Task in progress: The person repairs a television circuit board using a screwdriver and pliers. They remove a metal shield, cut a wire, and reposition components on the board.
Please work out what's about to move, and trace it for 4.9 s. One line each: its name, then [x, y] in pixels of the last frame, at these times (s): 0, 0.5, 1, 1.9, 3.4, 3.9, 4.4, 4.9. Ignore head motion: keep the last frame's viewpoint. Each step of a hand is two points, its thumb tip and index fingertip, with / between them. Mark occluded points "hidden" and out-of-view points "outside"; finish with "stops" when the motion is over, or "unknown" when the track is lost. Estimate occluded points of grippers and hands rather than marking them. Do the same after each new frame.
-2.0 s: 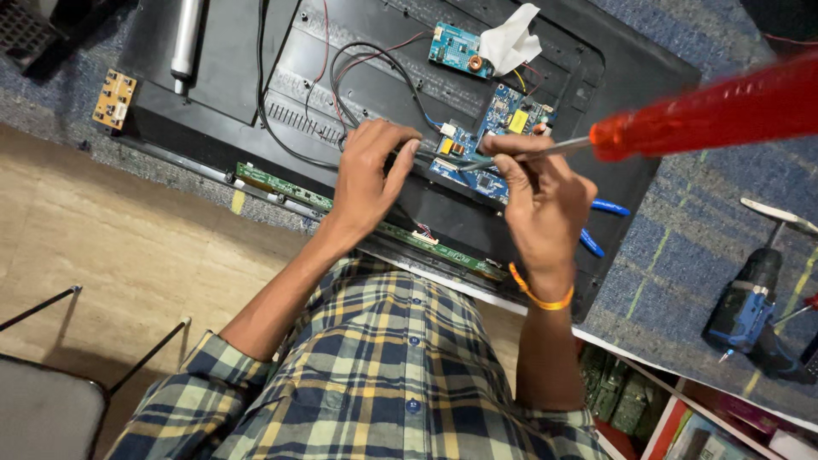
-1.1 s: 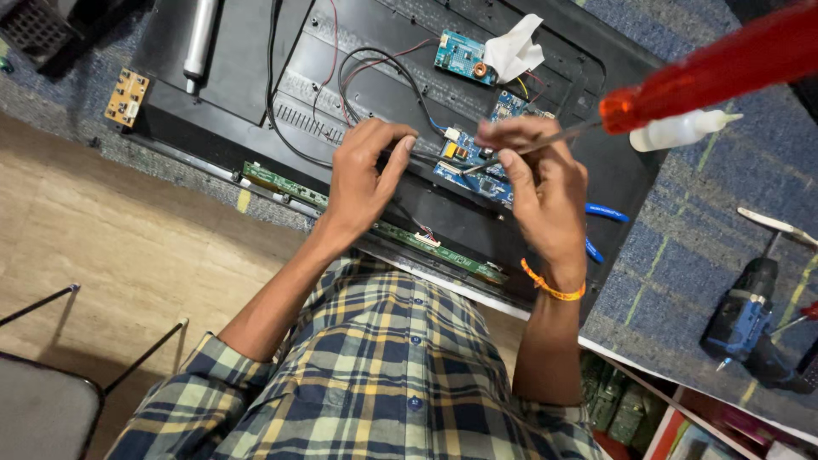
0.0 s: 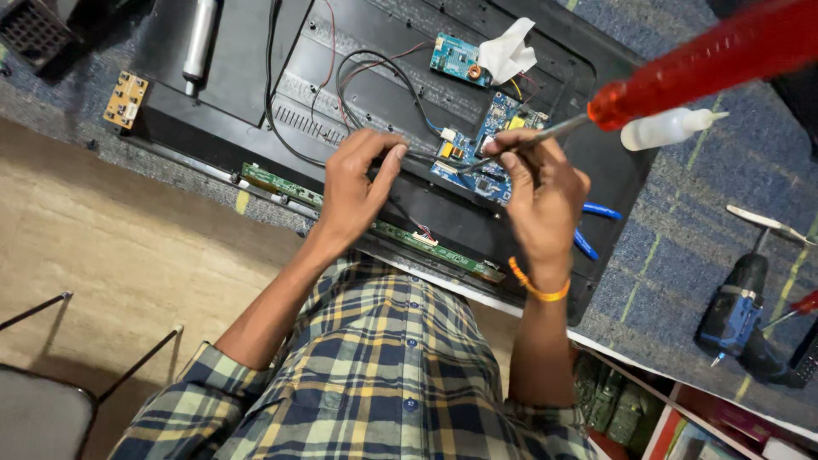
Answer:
long red-handled screwdriver: [596, 112] [598, 94] [586, 130] [590, 139] [678, 271] [669, 273] stops
left hand: [399, 150]/[400, 143] [402, 151]/[404, 144] [392, 153]/[394, 146] [403, 198]/[403, 189] [323, 160]/[323, 161] [467, 258]/[466, 272] [483, 248]/[493, 259] [411, 213]/[423, 225]
right hand: [508, 145]/[504, 134] [504, 142]/[506, 128] [493, 151]/[501, 143] [509, 145]/[520, 152] [655, 294]/[661, 292] [472, 277]/[483, 258] [510, 260]/[509, 255] [587, 331]/[584, 322]

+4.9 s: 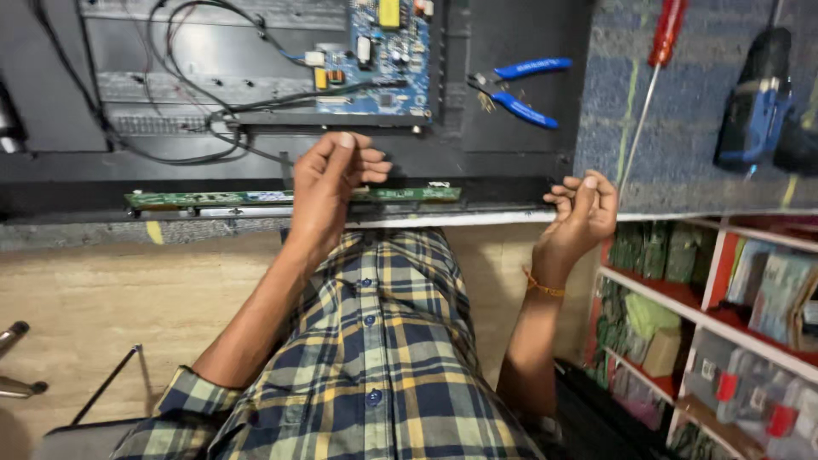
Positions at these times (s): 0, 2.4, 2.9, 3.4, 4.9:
right hand: [592, 181]/[587, 174] [506, 236]/[505, 238] [506, 206]/[502, 207] [530, 256]/[527, 259] [449, 121]/[450, 103]

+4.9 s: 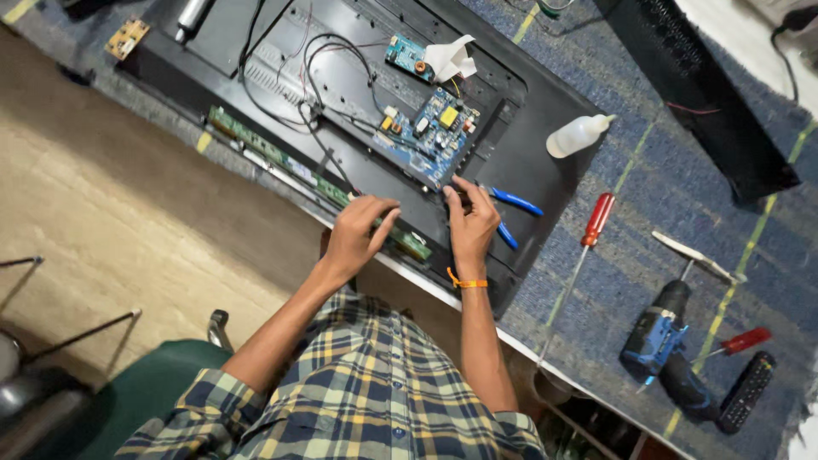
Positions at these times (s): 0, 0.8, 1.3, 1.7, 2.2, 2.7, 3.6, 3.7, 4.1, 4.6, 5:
left hand: [394, 215]/[392, 206] [353, 132]/[355, 114] [328, 115]/[330, 103] [327, 114]/[328, 103] [318, 110]/[319, 102] [323, 120]/[324, 110] [362, 198]/[368, 189] [374, 209]/[381, 202] [484, 335]/[489, 331] [581, 445]/[577, 434] outside
right hand: [451, 191]/[457, 184] [408, 150]/[415, 141] [403, 147]/[410, 140] [417, 132]/[428, 115] [421, 134]/[429, 117] [418, 135]/[429, 118] [431, 259]/[438, 254] [430, 266]/[437, 262] [514, 393]/[520, 389] outside outside

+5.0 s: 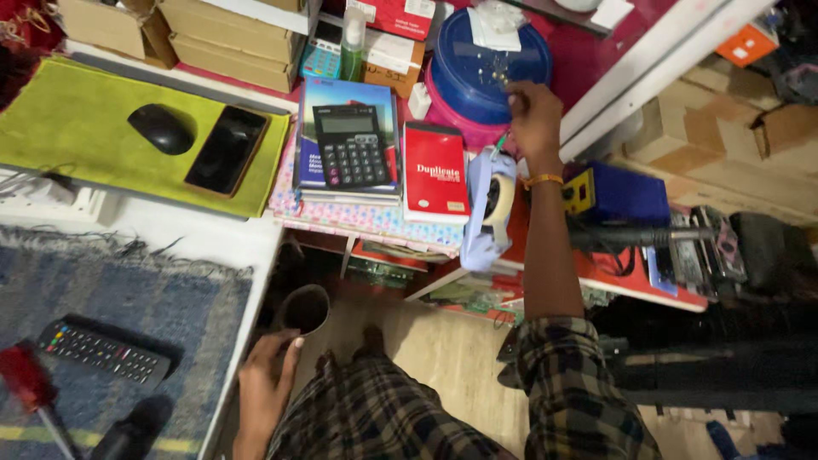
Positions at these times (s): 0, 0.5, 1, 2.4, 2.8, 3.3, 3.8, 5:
left hand: [296, 344]/[290, 337] [320, 327]/[315, 330] [339, 322]/[333, 324] [363, 303]/[359, 304] [368, 301]/[364, 299] [373, 276]/[381, 269] [332, 350]/[327, 339] outside
right hand: [513, 99]/[509, 88] [521, 79]/[511, 69] [519, 65]/[515, 56] [500, 68]/[497, 56] [497, 57]/[504, 50] [403, 245]/[402, 232] [348, 327]/[332, 329] outside

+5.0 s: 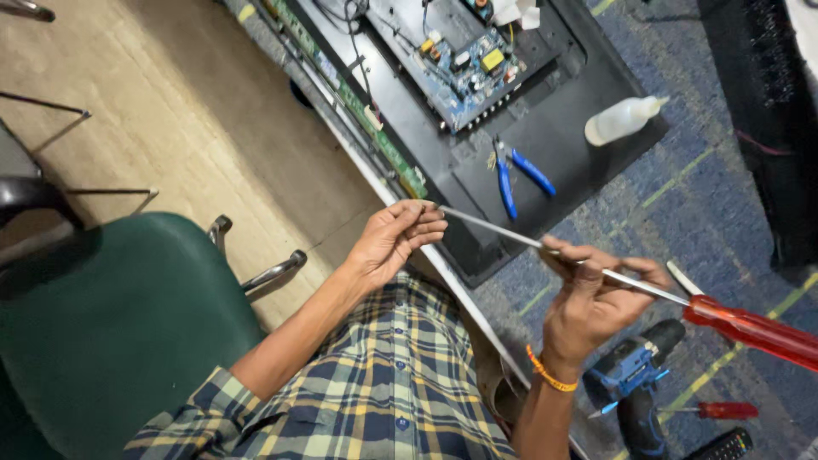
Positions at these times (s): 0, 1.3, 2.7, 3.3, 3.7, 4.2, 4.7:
long red-handled screwdriver: [652, 290] [531, 213] [521, 116] [502, 70] [505, 73] [485, 75] [492, 84]
left hand: [411, 207]/[428, 209] [393, 143]/[379, 172] [376, 142]/[362, 167] [402, 75]/[410, 73] [377, 65]/[382, 71] [370, 71]/[375, 77] [366, 88]/[368, 97]
right hand: [592, 256]/[621, 257] [465, 145]/[480, 158] [466, 115]/[482, 108] [451, 92]/[466, 83] [453, 93]/[472, 85] [444, 100]/[457, 93] [456, 104]/[467, 100]

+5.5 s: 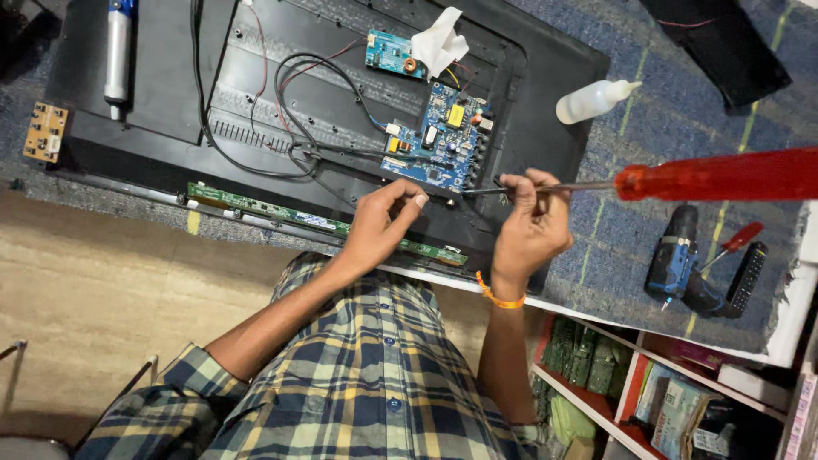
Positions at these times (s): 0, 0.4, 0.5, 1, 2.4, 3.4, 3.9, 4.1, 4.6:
long red-handled screwdriver: [613, 185] [652, 201] [628, 205] [609, 189] stops
white tissue: [438, 43] [438, 43] [438, 43] [438, 43] [438, 43] [620, 222] [600, 217] stops
left hand: [421, 199]/[420, 199] [376, 176]/[376, 173] [376, 176]/[375, 174] [367, 191]/[366, 191] [293, 143]/[293, 145] [224, 138]/[228, 139] [262, 159]/[259, 159] [249, 151]/[247, 153] [142, 30]/[109, 20]
right hand: [538, 180]/[543, 174] [639, 221]/[637, 221] [620, 220]/[621, 221] [490, 169]/[492, 150] [488, 171]/[488, 157] [597, 216]/[599, 210] [544, 184]/[545, 175] [527, 178]/[526, 167] [501, 162]/[498, 151]

